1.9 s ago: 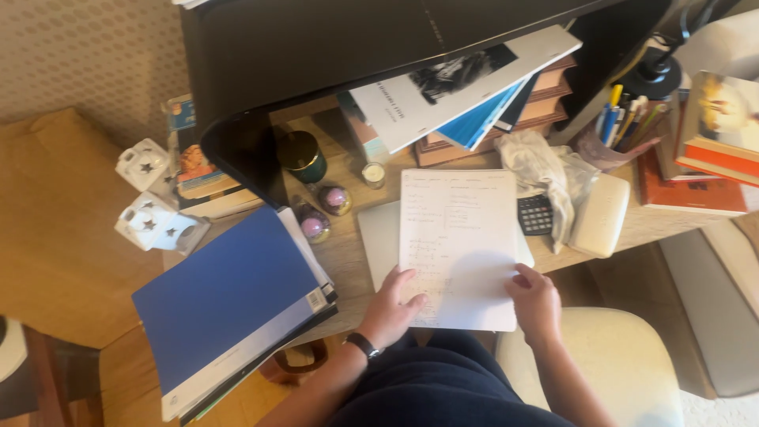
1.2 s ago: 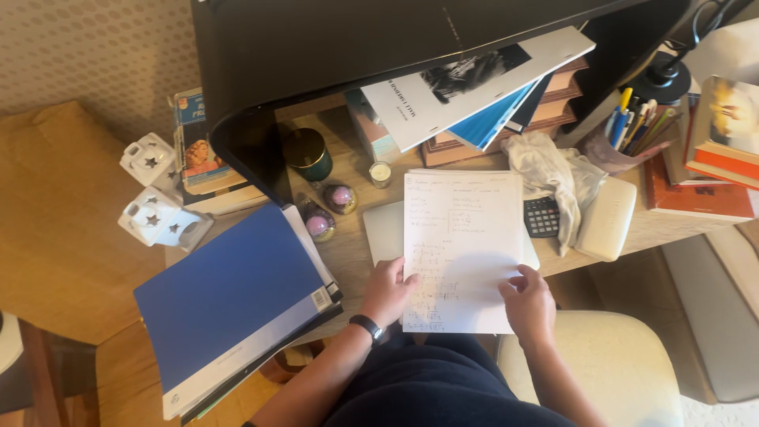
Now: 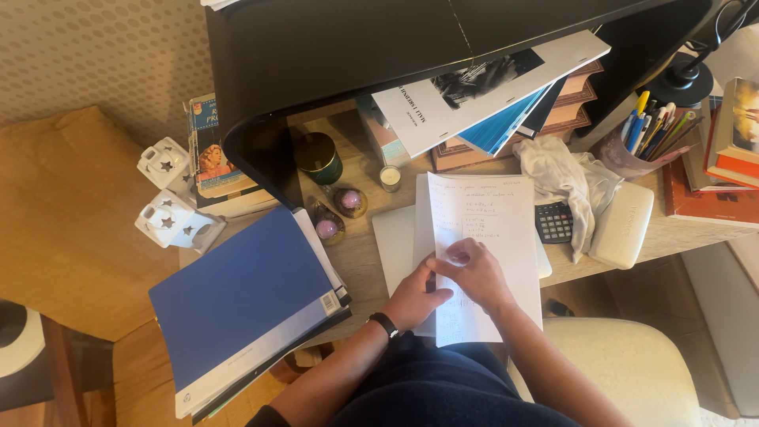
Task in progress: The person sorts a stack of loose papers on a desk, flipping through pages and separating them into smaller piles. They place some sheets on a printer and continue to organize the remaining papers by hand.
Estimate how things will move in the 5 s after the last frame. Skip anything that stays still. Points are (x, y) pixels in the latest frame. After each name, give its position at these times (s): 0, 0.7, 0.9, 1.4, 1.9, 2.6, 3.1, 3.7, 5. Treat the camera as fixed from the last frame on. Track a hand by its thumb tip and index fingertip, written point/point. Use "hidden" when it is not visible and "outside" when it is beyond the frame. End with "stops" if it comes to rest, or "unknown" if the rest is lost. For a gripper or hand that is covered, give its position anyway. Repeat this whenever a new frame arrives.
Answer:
stack of loose handwritten papers: (468, 257) (469, 259) (469, 259) (461, 257) (469, 261) (465, 261) (433, 249) (466, 259) (480, 262)
white sheets with handwritten equations: (484, 257) (486, 259) (487, 259) (501, 260) (541, 267) (533, 263) (483, 258) (555, 262) outside
left hand: (450, 291)/(434, 254) (457, 292)/(441, 251) (457, 292)/(441, 251) (440, 289)/(417, 274) (439, 284)/(429, 280) (437, 288)/(434, 285) (480, 295)/(477, 284) (421, 269)/(413, 255) (431, 303)/(424, 291)
right hand: (430, 262)/(450, 253) (438, 263)/(452, 253) (442, 262)/(453, 254) (525, 262)/(522, 256) (567, 283)/(559, 259) (559, 286)/(561, 286) (463, 267)/(493, 243) (567, 275)/(587, 241) outside

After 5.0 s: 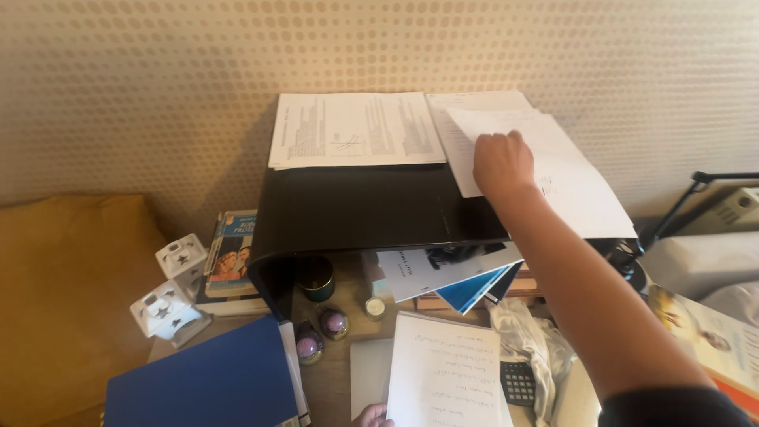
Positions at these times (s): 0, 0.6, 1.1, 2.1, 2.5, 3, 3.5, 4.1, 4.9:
stack of loose handwritten papers: (445, 380) (444, 384) (448, 374) (429, 342) (429, 342) (448, 373) (452, 369) (412, 347) (412, 347)
white sheets with handwritten equations: (540, 172) (512, 140) (519, 171) (519, 171) (519, 171) hidden hidden hidden hidden
white sheets with handwritten lines: hidden hidden hidden (464, 384) (450, 393) (444, 379) (437, 369) (450, 382) (447, 381)
left hand: (392, 418)/(387, 404) (394, 409)/(386, 398) (401, 383)/(404, 375) (386, 366)/(387, 356) (397, 386)/(396, 373) (394, 386)/(385, 354) (410, 387)/(391, 346) (399, 382)/(408, 365) (400, 389)/(407, 371)
right hand: (485, 154)/(487, 162) (453, 125)/(444, 117) (550, 347)/(546, 365) (519, 419)/(517, 419) (496, 364)/(506, 369) (497, 417)/(507, 397) (455, 404)/(478, 373) (404, 383)/(422, 380) (434, 371)/(438, 369)

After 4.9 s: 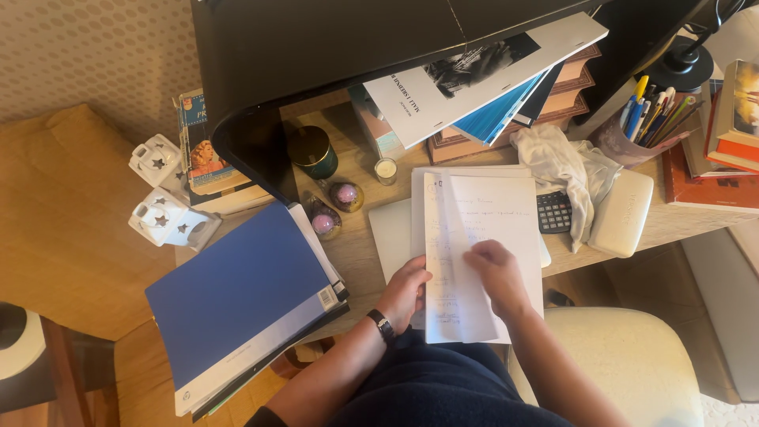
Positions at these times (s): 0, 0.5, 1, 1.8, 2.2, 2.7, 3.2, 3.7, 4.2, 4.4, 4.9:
white sheets with handwritten lines: (480, 261) (478, 264) (482, 260) (480, 259) (482, 262) (494, 261) (495, 261) (490, 261) (617, 325) (599, 308) (517, 206)
left hand: (431, 276)/(436, 259) (430, 282)/(437, 265) (444, 277)/(449, 259) (430, 274)/(436, 270) (433, 274)/(438, 279) (472, 286)/(470, 282) (472, 285)/(473, 278) (481, 269)/(457, 257) (475, 316)/(510, 311) (474, 308)/(500, 293) (463, 246)/(471, 228)
right hand: (465, 254)/(469, 251) (513, 271)/(519, 270) (452, 260)/(459, 258) (490, 261)/(489, 256) (515, 259)/(510, 265) (486, 266)/(495, 263) (481, 261)/(484, 259) (480, 257)/(487, 288) (579, 271)/(570, 295) (624, 299)/(607, 288) (548, 282)/(547, 283)

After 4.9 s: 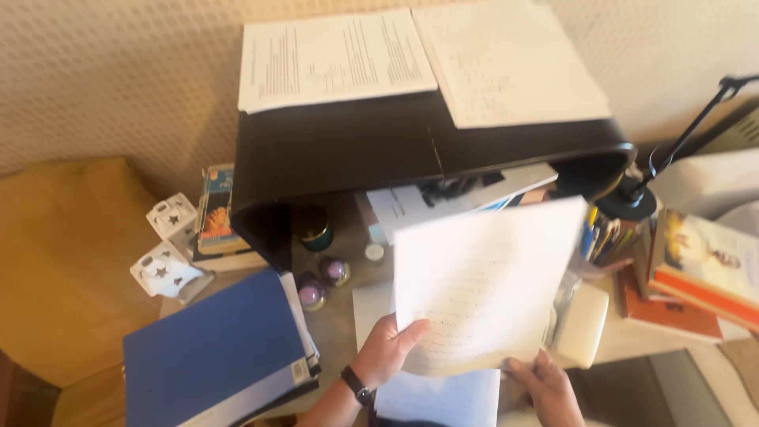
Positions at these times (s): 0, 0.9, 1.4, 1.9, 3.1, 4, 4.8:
stack of loose handwritten papers: (436, 397) (436, 397) (436, 397) (436, 397) (436, 397) (438, 329) (469, 340)
white sheets with handwritten lines: (484, 287) (514, 85) (502, 73) (502, 73) (491, 74) (467, 115) (467, 115)
left hand: (429, 322)/(440, 305) (452, 222)/(456, 201) (460, 218)/(444, 176) (470, 135)/(454, 120) (473, 134)/(461, 116) (379, 344)/(377, 329) (465, 295)/(458, 285)
right hand: (512, 362)/(511, 363) (605, 121)/(611, 97) (562, 120)/(606, 74) (559, 124)/(575, 81) (535, 127)/(545, 83) (477, 386)/(485, 390) (516, 285)/(509, 279)

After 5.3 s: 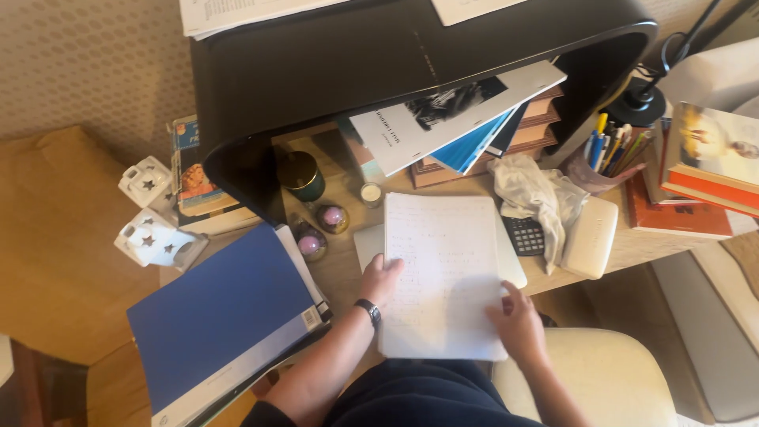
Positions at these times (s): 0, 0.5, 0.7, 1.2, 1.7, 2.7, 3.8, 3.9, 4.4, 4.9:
stack of loose handwritten papers: (441, 276) (436, 271) (436, 271) (434, 272) (434, 274) (417, 271) (461, 248) stops
white sheets with two columns of math notes: (441, 276) (437, 271) (437, 271) (435, 271) (435, 274) (518, 267) (431, 268) stops
left hand: (400, 261)/(386, 273) (392, 297)/(386, 282) (397, 296)/(388, 282) (401, 293)/(389, 279) (401, 292)/(396, 286) (386, 288)/(382, 275) (429, 284)/(426, 281) (427, 285)/(426, 281) (431, 285)/(426, 283) (433, 287)/(429, 283)
right hand: (490, 308)/(503, 283) (482, 313)/(495, 289) (483, 310)/(493, 290) (487, 308)/(496, 293) (488, 306)/(494, 297) (550, 302)/(545, 310) (425, 302)/(442, 270) (422, 300)/(445, 267) (426, 300)/(445, 267) (429, 298)/(444, 266)

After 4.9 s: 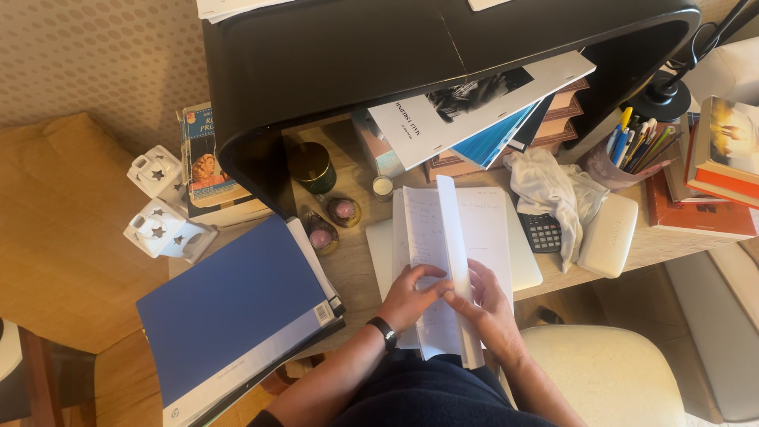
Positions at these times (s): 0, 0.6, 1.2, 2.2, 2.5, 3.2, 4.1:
white sheets with two columns of math notes: (451, 267) (452, 270) (456, 275) (553, 256) (541, 219) (505, 264) outside
left hand: (450, 282)/(445, 277) (429, 282)/(425, 286) (404, 283)/(389, 288) (459, 293)/(466, 300) (451, 260)/(432, 262) (434, 275)/(452, 265) (502, 173)/(487, 164)
right hand: (447, 294)/(462, 261) (486, 292)/(474, 278) (516, 297)/(510, 288) (584, 294)/(573, 278) (557, 269)/(557, 254) (511, 271)/(508, 260) outside

